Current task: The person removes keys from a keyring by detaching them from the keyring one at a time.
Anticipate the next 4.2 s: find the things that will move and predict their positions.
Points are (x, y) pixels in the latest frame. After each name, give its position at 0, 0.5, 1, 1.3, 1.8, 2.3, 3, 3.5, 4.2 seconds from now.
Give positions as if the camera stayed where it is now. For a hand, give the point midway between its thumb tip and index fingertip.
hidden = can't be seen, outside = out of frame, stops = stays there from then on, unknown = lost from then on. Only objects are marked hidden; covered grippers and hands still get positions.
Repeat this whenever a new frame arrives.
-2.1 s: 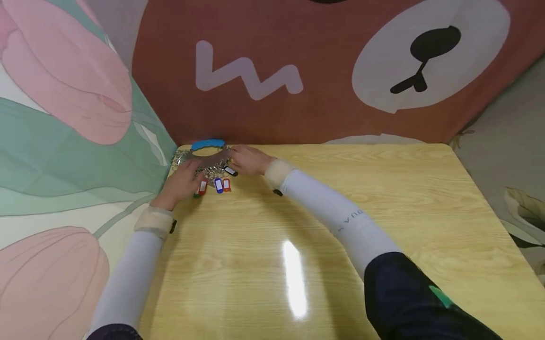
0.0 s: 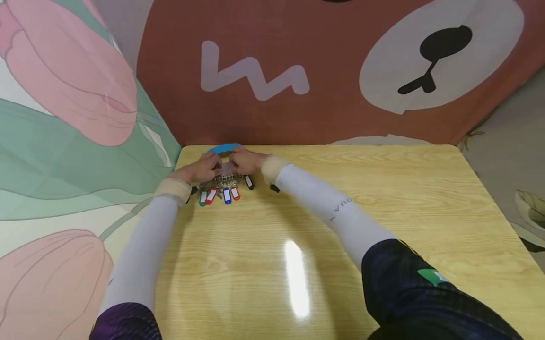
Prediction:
metal keyring plate with blue handle and tagged keys: (225, 169) (246, 171) (274, 186) (290, 201) (302, 224) (298, 207) (296, 203) stops
left hand: (222, 169) (243, 173) (268, 189) (283, 205) (296, 225) (294, 207) (293, 198) (285, 193) (270, 213)
right hand: (234, 168) (254, 169) (282, 188) (299, 206) (311, 226) (307, 209) (305, 202) (297, 203) (280, 225)

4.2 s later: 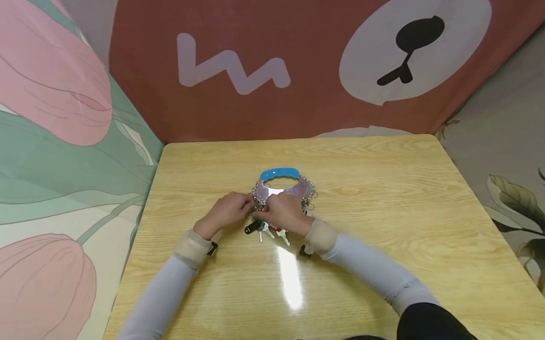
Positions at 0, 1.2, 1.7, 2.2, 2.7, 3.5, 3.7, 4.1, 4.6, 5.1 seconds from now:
left hand: (255, 208) (259, 207) (262, 205) (271, 201) (275, 202) (276, 200) stops
right hand: (265, 219) (271, 205) (273, 203) (277, 200) stops

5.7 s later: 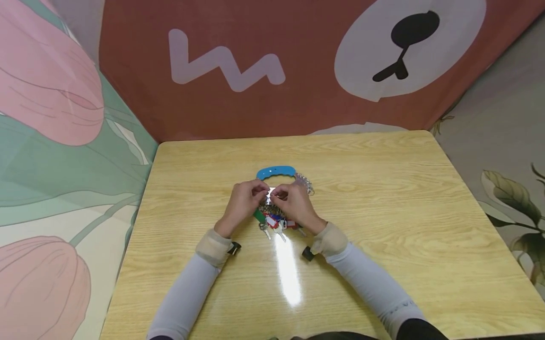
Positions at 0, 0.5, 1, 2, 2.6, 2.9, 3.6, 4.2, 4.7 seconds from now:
left hand: (270, 192) (269, 193) (269, 195) (268, 195) (269, 203) (268, 205) stops

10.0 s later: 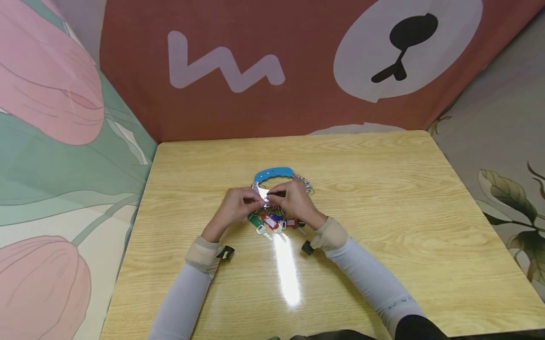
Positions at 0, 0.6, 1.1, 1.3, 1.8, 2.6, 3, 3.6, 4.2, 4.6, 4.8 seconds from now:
black key tag with small ring: (278, 194) (278, 194) (283, 192) (286, 191) (313, 182) (410, 176) (419, 184) (421, 190) stops
left hand: (266, 205) (267, 205) (267, 204) (267, 204) (265, 204) (263, 203) (260, 202) (254, 196) stops
right hand: (269, 197) (269, 199) (273, 196) (276, 195) (306, 185) (406, 178) (419, 181) (416, 178) (308, 194) (255, 224) (253, 227)

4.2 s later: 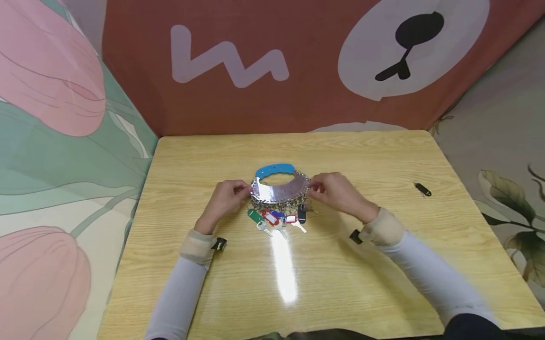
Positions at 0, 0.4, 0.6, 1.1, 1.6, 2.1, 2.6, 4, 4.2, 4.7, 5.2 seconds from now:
left hand: (253, 190) (253, 190) (254, 191) (258, 198) (259, 206) (260, 211) (264, 213) (267, 205) (267, 201) stops
right hand: (310, 192) (256, 220) (254, 223) (266, 230) (268, 229) (270, 222) (269, 214) (272, 206) (271, 205) stops

